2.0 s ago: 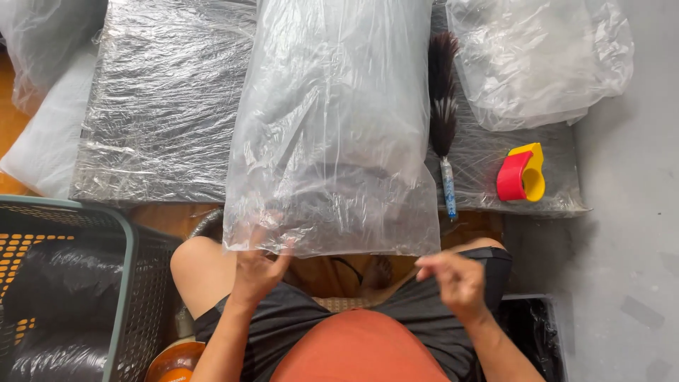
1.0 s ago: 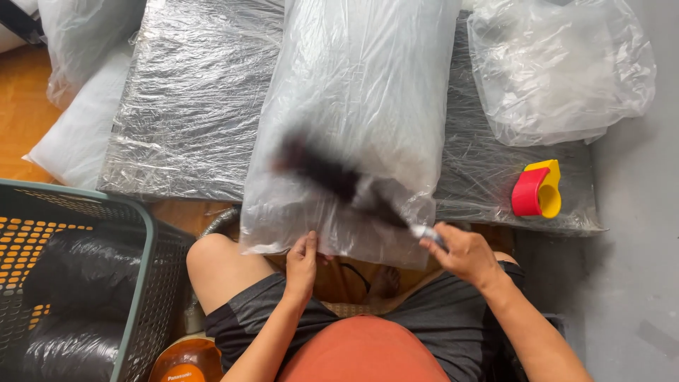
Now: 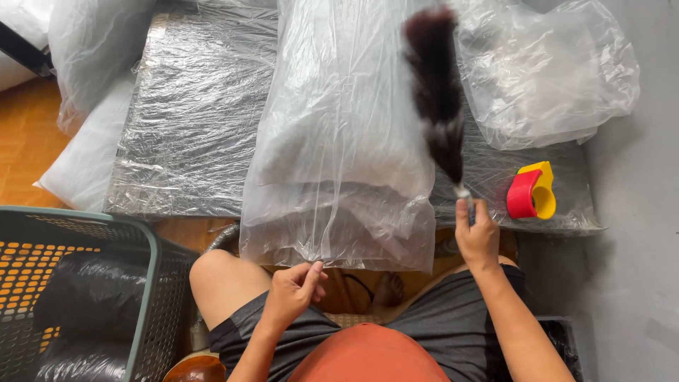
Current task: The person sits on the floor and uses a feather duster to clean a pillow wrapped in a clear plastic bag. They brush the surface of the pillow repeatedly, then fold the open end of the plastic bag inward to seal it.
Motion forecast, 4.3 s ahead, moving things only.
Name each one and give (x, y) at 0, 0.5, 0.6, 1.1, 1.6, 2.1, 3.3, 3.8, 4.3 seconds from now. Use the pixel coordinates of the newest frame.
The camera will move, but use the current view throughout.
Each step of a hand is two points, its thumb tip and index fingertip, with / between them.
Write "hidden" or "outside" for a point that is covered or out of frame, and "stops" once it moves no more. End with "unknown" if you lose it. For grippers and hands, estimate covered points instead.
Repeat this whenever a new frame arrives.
white pillow in clear plastic bag: (348, 119) (351, 117) (351, 118) (352, 98) (352, 116) (348, 128) stops
dark feather duster with blue handle: (443, 133) (462, 140) (462, 140) (462, 140) (462, 140) (462, 140) (373, 191) (463, 93) (464, 92)
left hand: (320, 266)/(325, 284) (298, 191)/(233, 176) (321, 192)/(253, 172) (340, 141)/(316, 156) (259, 208)/(282, 211) (264, 244)/(241, 214) (297, 250)/(267, 233) (351, 193)/(339, 167) (373, 180)/(371, 149)
right hand: (460, 205)/(467, 210) (411, 199)/(441, 183) (392, 198)/(425, 181) (360, 190)/(368, 158) (298, 284)/(286, 255) (389, 291)/(376, 285) (448, 244)/(445, 240) (423, 174)/(444, 187) (433, 178)/(447, 186)

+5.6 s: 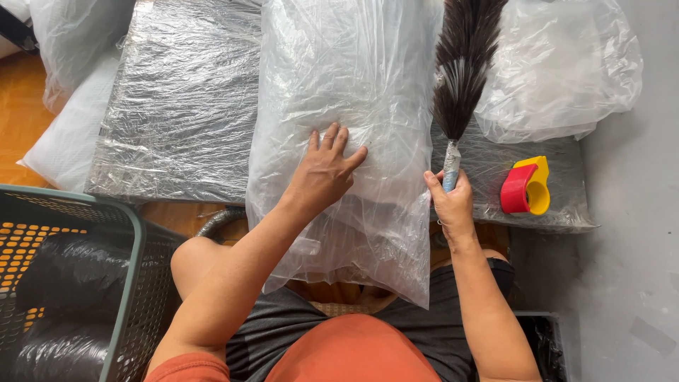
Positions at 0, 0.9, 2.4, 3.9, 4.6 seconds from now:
dark feather duster with blue handle: (462, 85) (442, 93) (274, 168) (433, 147) (444, 137)
left hand: (346, 175)/(364, 150) (331, 196)/(278, 157) (348, 199)/(307, 176) (252, 201)/(234, 191) (269, 175)/(262, 178)
right hand: (427, 170)/(438, 179) (443, 166)/(442, 184) (359, 182)/(341, 159) (469, 225)/(458, 229) (406, 181)/(419, 166)

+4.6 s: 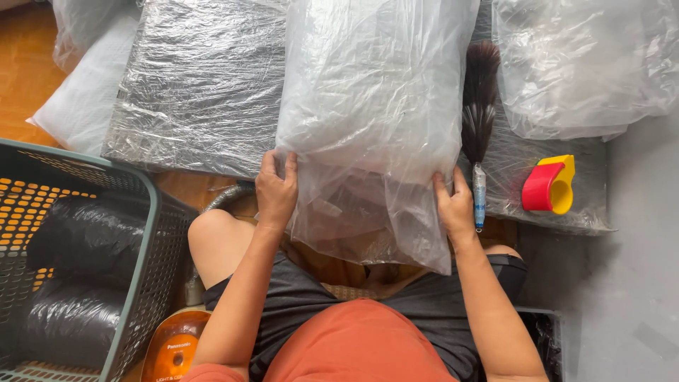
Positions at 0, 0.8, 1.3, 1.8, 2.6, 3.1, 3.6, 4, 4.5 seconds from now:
dark feather duster with blue handle: (478, 129) (478, 129) (478, 129) (478, 129) (478, 129) (478, 129) (478, 129) (479, 129) (502, 101)
left hand: (293, 155)/(285, 156) (335, 255)/(331, 252) (332, 237)/(332, 227) (310, 187)/(303, 171) (317, 206)/(290, 180) (297, 214)/(279, 192) (277, 151)/(253, 139) (310, 178)/(274, 161) (295, 202)/(287, 201)
right hand: (432, 171)/(445, 156) (394, 268)/(391, 263) (413, 235)/(431, 217) (413, 204)/(438, 178) (401, 248)/(398, 229) (402, 269)/(400, 239) (402, 223)/(443, 173) (471, 188)/(490, 175) (499, 175)/(486, 182)

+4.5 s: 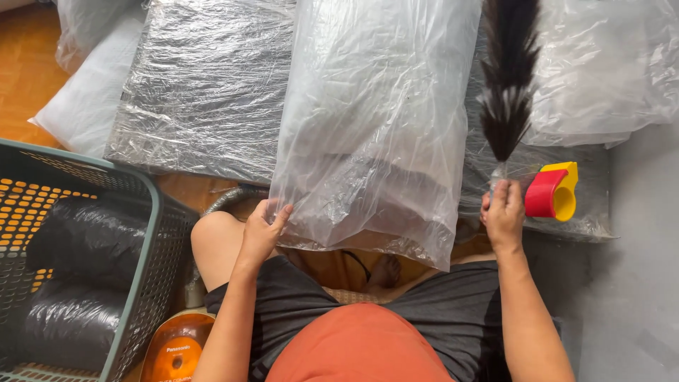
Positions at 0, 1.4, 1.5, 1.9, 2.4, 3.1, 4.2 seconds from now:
white pillow in clear plastic bag: (377, 101) (376, 94) (378, 95) (374, 92) (376, 98) (377, 84) (352, 97)
dark feather duster with blue handle: (506, 106) (407, 164) (511, 134) (453, 150) (496, 133) (497, 141) (494, 140)
left hand: (297, 206)/(289, 204) (263, 198)/(264, 188) (262, 197)/(264, 187) (257, 186)/(276, 179) (263, 165)/(268, 163) (305, 108)/(298, 118) (383, 230)/(351, 190)
right hand: (502, 180)/(489, 186) (447, 225)/(449, 222) (480, 208)/(468, 214) (444, 226)/(446, 222) (487, 201)/(494, 198) (401, 179)/(439, 150) (483, 201)/(504, 189)

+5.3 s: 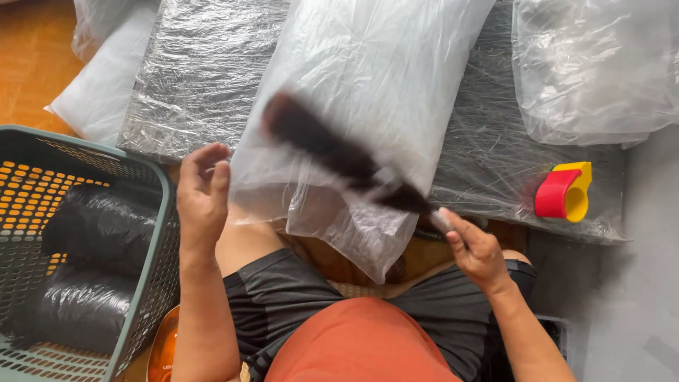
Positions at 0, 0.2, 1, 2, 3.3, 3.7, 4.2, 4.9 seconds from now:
white pillow in clear plastic bag: (363, 90) (363, 90) (387, 97) (403, 97) (383, 101) stops
dark feather duster with blue handle: (377, 180) (375, 184) (503, 118) stops
grey vacuum hose nozzle: (471, 231) (471, 231) (471, 231) (465, 238) (441, 253) (417, 242) (422, 240) (430, 241)
left hand: (224, 166)/(219, 149) (252, 153)/(224, 144) (322, 149)/(297, 149) (413, 267)/(406, 232) (402, 230)/(382, 225) (404, 217)/(397, 217) (397, 205)/(392, 207) (391, 204)/(389, 205)
right hand: (447, 237)/(440, 215) (429, 242)/(425, 224) (418, 217)/(443, 187) (456, 227)/(472, 222) (419, 251)/(431, 251) (403, 253)/(413, 227) (405, 245)/(420, 226) (418, 236)/(423, 212)

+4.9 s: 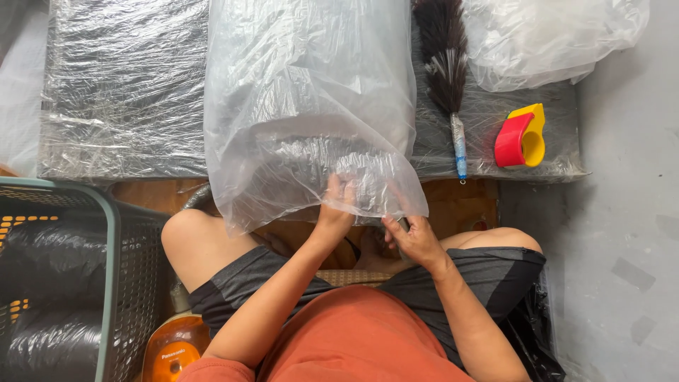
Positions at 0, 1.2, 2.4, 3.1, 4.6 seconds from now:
left hand: (354, 186)/(352, 187) (360, 183)/(359, 183) (373, 177)/(357, 174) (370, 182)/(359, 181) (363, 187)/(364, 192)
right hand: (383, 215)/(385, 189) (377, 205)/(390, 173) (383, 205)/(394, 178) (383, 209)/(401, 184) (373, 203)/(388, 180)

